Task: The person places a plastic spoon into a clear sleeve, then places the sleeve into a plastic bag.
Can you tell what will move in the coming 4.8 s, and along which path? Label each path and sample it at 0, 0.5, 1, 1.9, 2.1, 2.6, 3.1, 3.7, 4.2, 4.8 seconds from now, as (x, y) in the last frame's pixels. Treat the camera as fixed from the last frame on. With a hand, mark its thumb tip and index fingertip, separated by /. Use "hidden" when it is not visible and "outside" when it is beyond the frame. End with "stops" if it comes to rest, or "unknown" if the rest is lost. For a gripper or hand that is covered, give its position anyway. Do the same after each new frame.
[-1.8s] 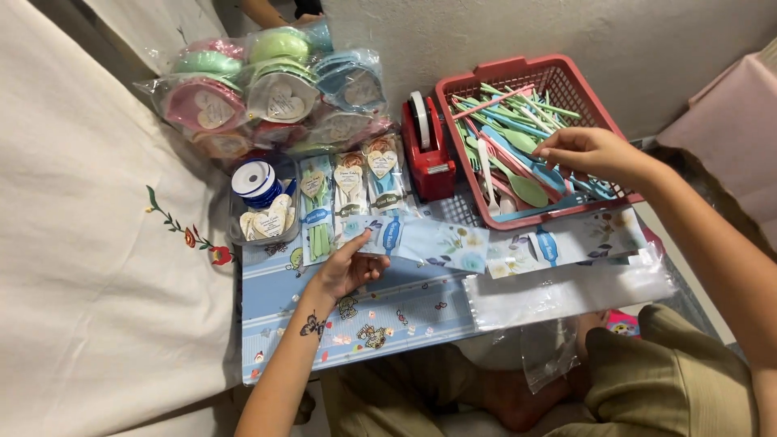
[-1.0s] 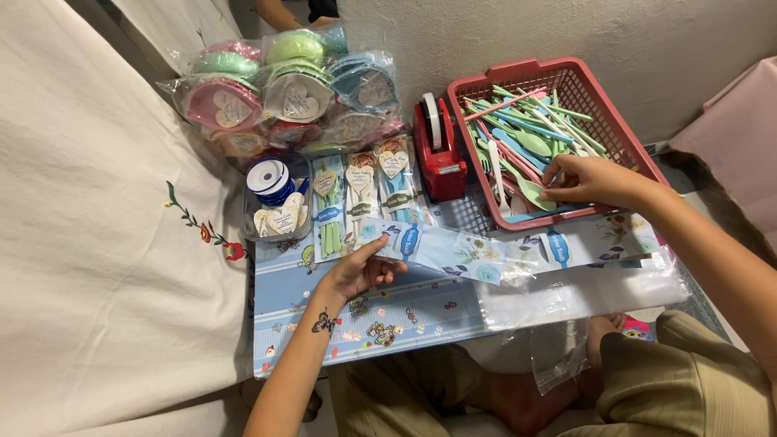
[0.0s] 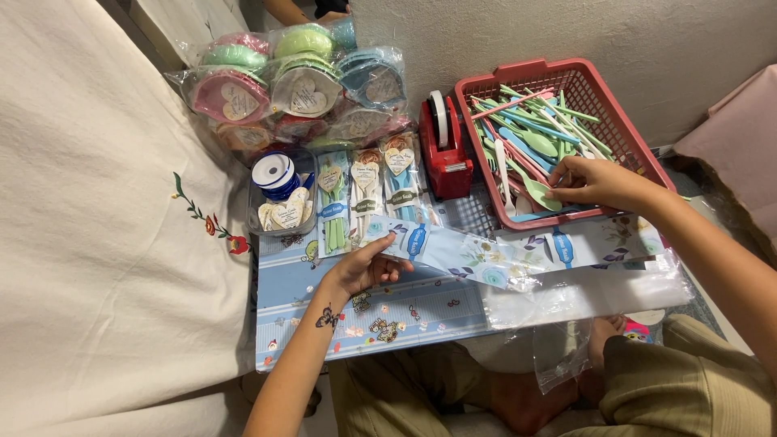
clear sleeve with blue floral card: (446, 250) (446, 251) (439, 247) (436, 247) (436, 245) (418, 227) (405, 202) (404, 199) (409, 198) (425, 211)
green plastic spoon: (531, 185) (531, 185) (534, 185) (538, 184) (539, 181) (576, 163) (604, 192) (586, 179) (550, 181) (479, 207)
green plastic chopstick: hidden hidden hidden hidden hidden (625, 182) hidden hidden hidden (641, 186)
left hand: (394, 237)/(398, 250) (395, 237)/(397, 250) (390, 233)/(394, 248) (385, 232)/(395, 251) (383, 230)/(394, 246) (363, 216)/(391, 229) (354, 212)/(365, 232) (353, 212)/(374, 233) (362, 214)/(380, 234) (383, 222)/(403, 243)
right hand: (549, 197)/(553, 190) (550, 196)/(553, 190) (551, 197)/(554, 189) (557, 190)/(559, 191) (560, 183)/(563, 185) (617, 158)/(620, 156) (666, 186)/(669, 187) (645, 176)/(644, 175) (613, 179)/(607, 182) (539, 205)/(551, 202)

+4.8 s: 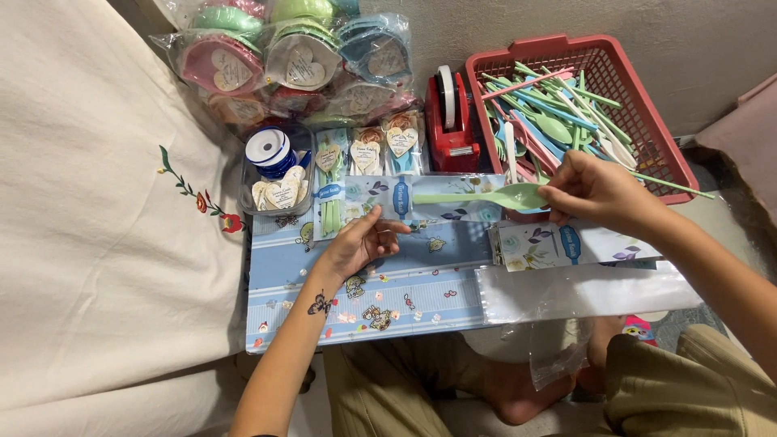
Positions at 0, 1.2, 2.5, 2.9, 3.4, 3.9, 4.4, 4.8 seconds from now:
green plastic spoon: (481, 197) (455, 203) (435, 211) (440, 217) (432, 211) (420, 215) (402, 219) (393, 218)
left hand: (379, 207)/(399, 230) (387, 212)/(403, 235) (379, 207)/(384, 216) (381, 209)/(386, 223) (376, 205)/(376, 218) stops
right hand: (545, 197)/(559, 195) (522, 201)/(526, 198) (539, 236)/(502, 206) (525, 250)/(496, 215) (535, 247)/(497, 212) (520, 255)/(484, 218) (505, 263)/(467, 226) (492, 269)/(454, 225)

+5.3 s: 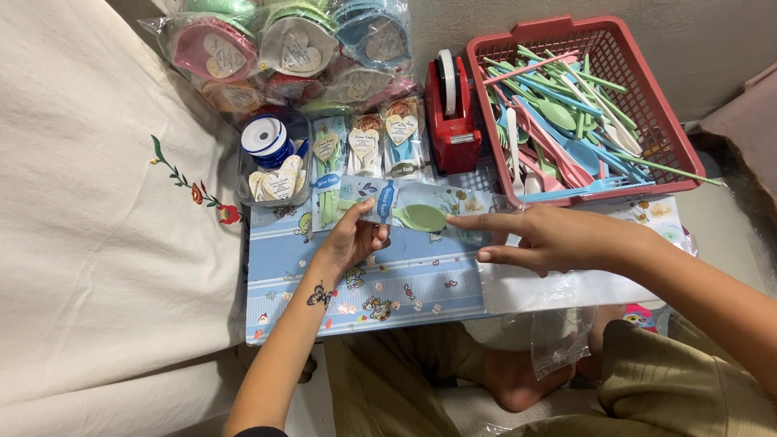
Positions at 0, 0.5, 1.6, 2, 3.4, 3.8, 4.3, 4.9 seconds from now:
green plastic spoon: (387, 210) (388, 213) (388, 210) (391, 211) (401, 204) (400, 207) (405, 214) (399, 204)
green plastic fork: hidden hidden hidden (600, 120) (472, 198) (466, 200) (457, 207) (447, 198)
left hand: (367, 195)/(381, 220) (366, 200)/(392, 218) (370, 198)/(386, 215) (370, 200)/(383, 203) (379, 202)/(376, 210) (379, 204)/(377, 210) (378, 212)/(394, 217) (375, 202)/(378, 210)
right hand: (486, 252)/(462, 223) (496, 243)/(478, 251) (523, 128)/(515, 108) (662, 118)/(675, 140) (526, 195)/(537, 216) (519, 199)/(535, 216) (520, 205)/(524, 220) (518, 202)/(513, 207)

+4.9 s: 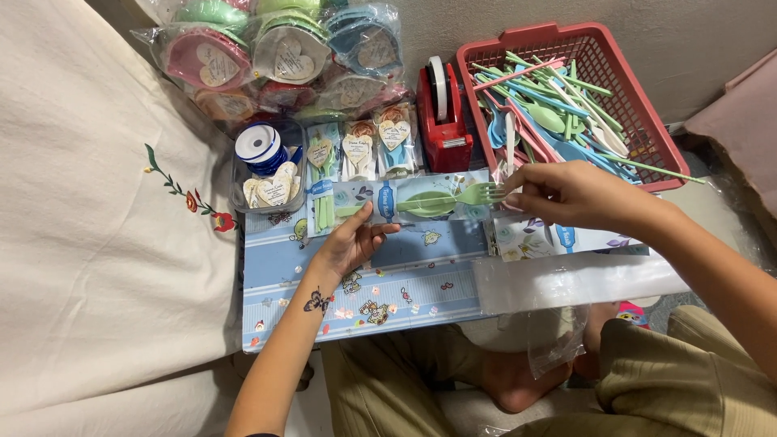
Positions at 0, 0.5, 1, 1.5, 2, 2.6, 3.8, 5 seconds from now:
clear sleeve with blue floral card: (412, 199) (402, 189) (402, 189) (399, 191) (399, 194) (398, 197) (401, 207) (409, 215)
green plastic fork: (442, 200) (428, 185) (419, 187) (411, 189) (411, 192) (404, 196) (391, 213) (386, 215)
left hand: (370, 206)/(374, 214) (362, 199)/(366, 208) (361, 197)/(365, 206) (355, 193)/(372, 201) (359, 197)/(369, 209) stops
right hand: (511, 203)/(506, 208) (524, 192)/(493, 178) (517, 204)/(482, 187) (510, 210)/(473, 189) (508, 215)/(473, 189) (502, 224)/(475, 201) (478, 255)/(460, 226) (506, 256)/(486, 262)

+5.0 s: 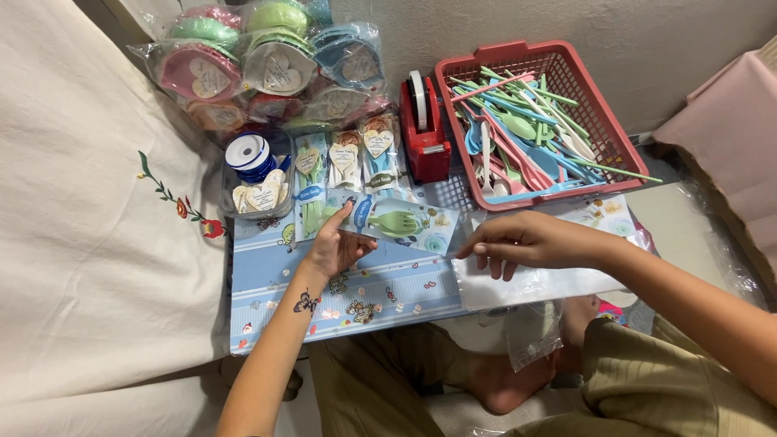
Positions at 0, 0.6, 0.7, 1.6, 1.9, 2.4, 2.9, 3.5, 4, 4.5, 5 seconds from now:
white plastic spoon: (567, 130) (567, 130) (567, 130) (567, 130) (567, 130) (567, 130) (567, 130) (567, 130) (567, 130) (567, 130) (552, 109)
right hand: (478, 249)/(461, 256) (581, 140)/(569, 145) (566, 151)/(561, 153) (543, 161)/(550, 152) (540, 161)/(551, 153) (542, 164)/(552, 153) (547, 167)/(553, 152) (550, 164)/(556, 151) (572, 146)/(573, 141) (573, 158)/(571, 129) (574, 159)/(571, 128)

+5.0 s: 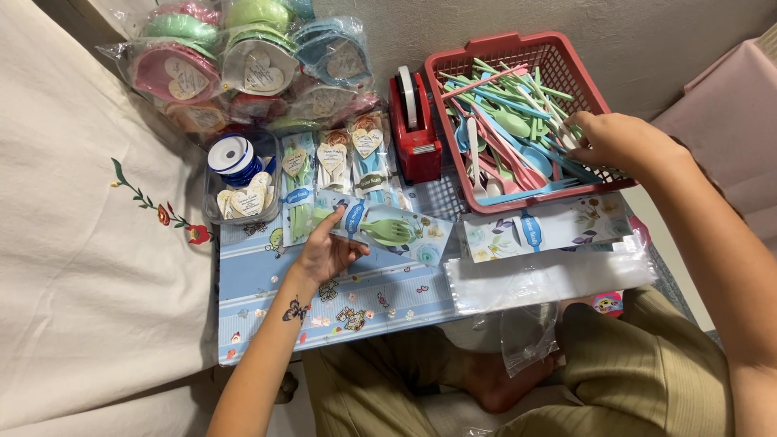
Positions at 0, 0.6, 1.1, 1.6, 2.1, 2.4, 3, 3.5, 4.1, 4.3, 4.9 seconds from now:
white plastic spoon: (555, 117) (557, 105) (556, 103) (552, 111) (580, 103) (546, 111) (495, 161) stops
right hand: (574, 159)/(570, 126) (578, 149)/(578, 117) (578, 145)/(576, 114) (583, 148)/(569, 117) (599, 137)/(590, 115) (573, 149)/(560, 129) (550, 173)/(540, 155) (553, 172)/(549, 166) (593, 102)/(585, 103) (572, 101)/(561, 97) (539, 107)/(540, 104)

